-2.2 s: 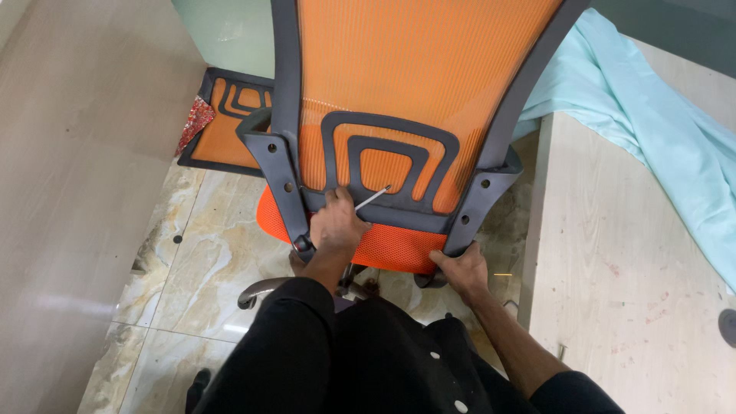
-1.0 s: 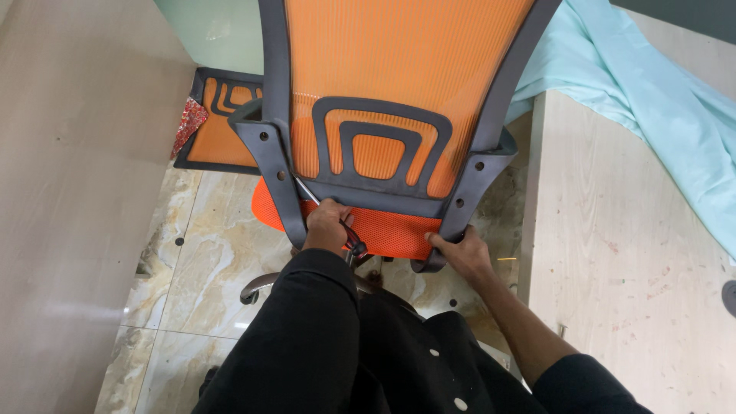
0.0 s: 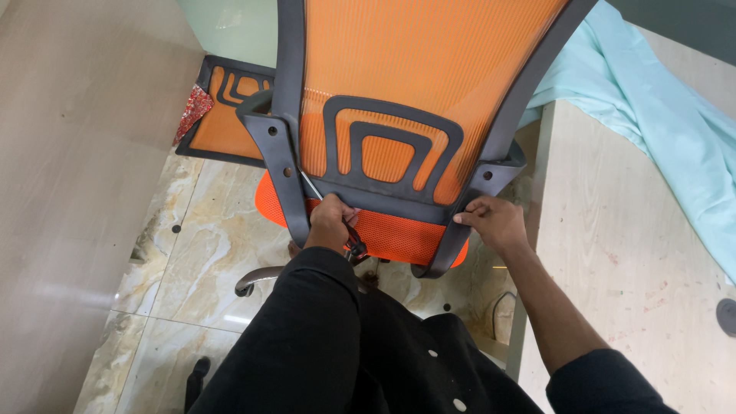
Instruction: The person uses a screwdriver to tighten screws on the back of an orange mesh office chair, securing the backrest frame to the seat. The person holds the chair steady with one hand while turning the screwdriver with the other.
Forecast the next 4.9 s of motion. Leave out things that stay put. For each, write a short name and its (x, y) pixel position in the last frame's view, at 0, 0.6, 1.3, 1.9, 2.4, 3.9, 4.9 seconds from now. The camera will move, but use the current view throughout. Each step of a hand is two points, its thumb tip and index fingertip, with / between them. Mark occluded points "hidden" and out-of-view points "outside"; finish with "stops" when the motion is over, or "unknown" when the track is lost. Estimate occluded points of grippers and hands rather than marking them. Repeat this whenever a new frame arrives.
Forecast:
screwdriver with red and black handle: (335, 214) (338, 212) (341, 210) (341, 209) (343, 207) (505, 226) (505, 199)
small metal screw: hidden hidden hidden (470, 201) (469, 198) (469, 198) (472, 175)
left hand: (346, 209)/(347, 205) (349, 205)/(349, 201) (350, 206)/(350, 202) (352, 203)/(353, 197) (354, 200)/(355, 193) (347, 194)/(348, 187) (351, 178)/(354, 174)
right hand: (459, 221)/(469, 216) (463, 208)/(482, 207) (471, 205)/(478, 206) (473, 199)/(496, 183) (353, 239)/(355, 211) (514, 240)/(521, 226) (513, 213)/(523, 197)

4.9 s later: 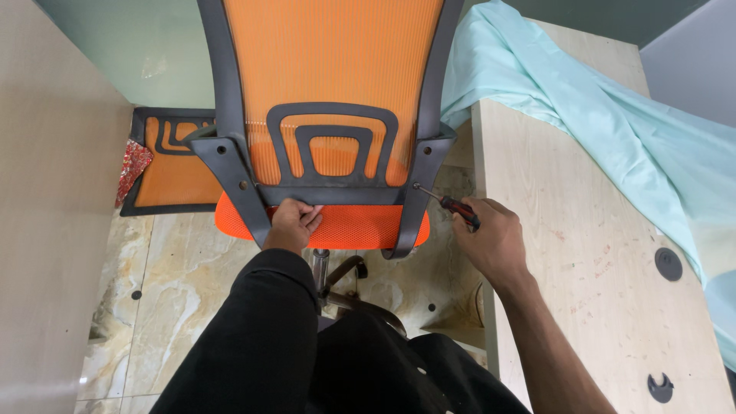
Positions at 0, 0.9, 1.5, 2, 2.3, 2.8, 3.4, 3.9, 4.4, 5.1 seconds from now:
screwdriver with red and black handle: (449, 205) (444, 167) (442, 167) (448, 168) (451, 171) (452, 181) (446, 172) (433, 153) (436, 160) (442, 145)
small metal screw: (416, 186) (414, 163) (414, 161) stops
left hand: (306, 208)/(308, 204) (312, 192)/(310, 188) (314, 193)/(314, 184) stops
right hand: (458, 216)/(464, 200) (454, 177)/(459, 161) (454, 174)/(458, 159) (460, 178)/(463, 163) (462, 179)/(469, 169) (468, 187)/(469, 190) (456, 186)/(459, 169) (438, 159)/(440, 147) (431, 160)/(444, 160) (444, 142)/(455, 124)

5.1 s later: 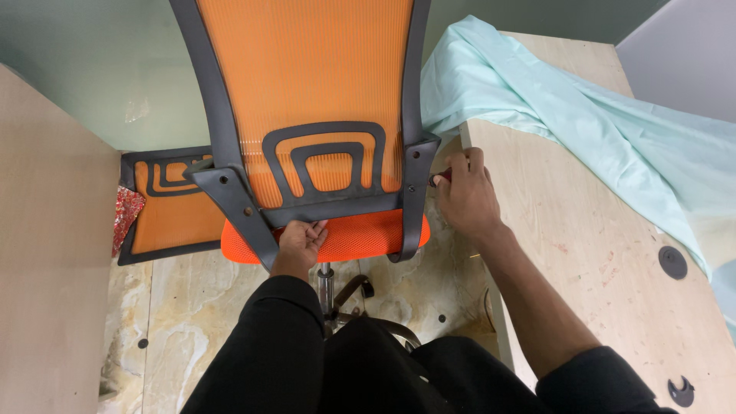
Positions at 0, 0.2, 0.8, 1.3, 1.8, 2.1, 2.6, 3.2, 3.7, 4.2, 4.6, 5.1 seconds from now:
screwdriver with red and black handle: (437, 179) (435, 183) (437, 184) (436, 183) (431, 198) (432, 194) (426, 200) (433, 202) (424, 201) (441, 204) (434, 208) (435, 212)
small metal screw: (411, 187) (411, 189) (412, 188) (412, 190) (413, 192) (413, 192) (413, 191) (414, 195) (416, 200) (417, 199) (417, 202) (416, 206)
left hand: (313, 233)/(314, 218) (313, 235)/(315, 220) (314, 237)/(315, 219) (317, 237)/(319, 222) (315, 238)/(316, 224) (316, 238)/(318, 224) (313, 239)/(318, 226) (313, 241)/(315, 229) (312, 243)/(310, 235) (316, 239)/(314, 238) stops
right hand: (438, 176)/(448, 157) (442, 188)/(438, 174) (438, 191)/(441, 169) (434, 186)/(441, 171) (448, 207)/(449, 206) (437, 202)/(450, 196) (438, 220)/(440, 218) (428, 214)/(451, 219) (438, 215)/(439, 213) (438, 217)/(457, 216) (457, 231)/(455, 225) (429, 222)/(453, 231)

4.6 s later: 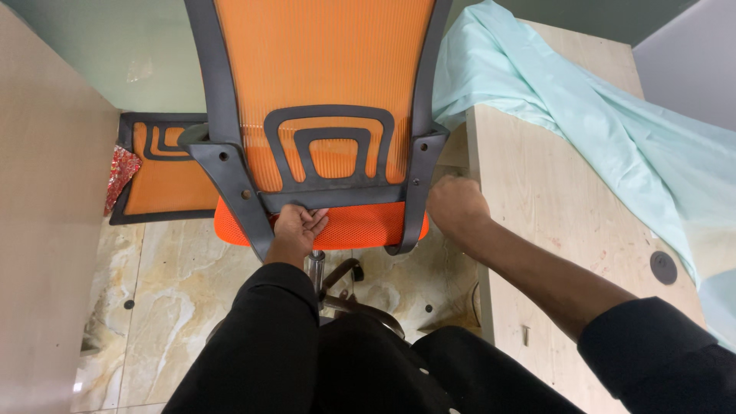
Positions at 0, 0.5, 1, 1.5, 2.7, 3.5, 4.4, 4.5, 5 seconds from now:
screwdriver with red and black handle: (432, 189) (433, 193) (439, 185) (428, 189) (437, 201) (441, 202) (433, 203) stops
left hand: (306, 216)/(309, 210) (309, 216)/(308, 212) (306, 199)/(305, 201) (299, 189)/(303, 206) (300, 197)/(307, 209) stops
right hand: (453, 213)/(452, 208) (426, 201)/(449, 213) (456, 209)/(455, 202) (433, 209)/(445, 199) (428, 215)/(458, 217) (462, 231)/(464, 217) (438, 224)/(450, 227) (440, 225)/(446, 216) (446, 217)/(446, 217)

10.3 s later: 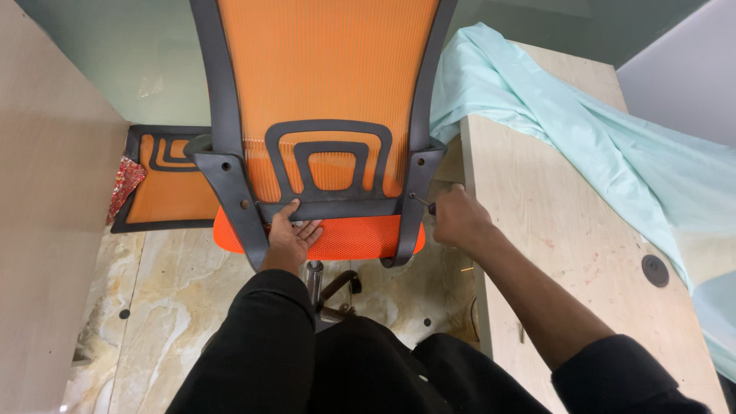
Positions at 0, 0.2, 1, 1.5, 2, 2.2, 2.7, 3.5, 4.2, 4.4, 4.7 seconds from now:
right hand: (438, 224)/(446, 212) (452, 230)/(447, 219) (438, 226)/(450, 223) (436, 222)/(442, 214) (431, 217)/(450, 225) (439, 213)/(441, 207) (432, 195)/(440, 208) (437, 212)/(437, 216) (434, 208)/(442, 216) (431, 216)/(442, 217) (441, 232)/(446, 223)

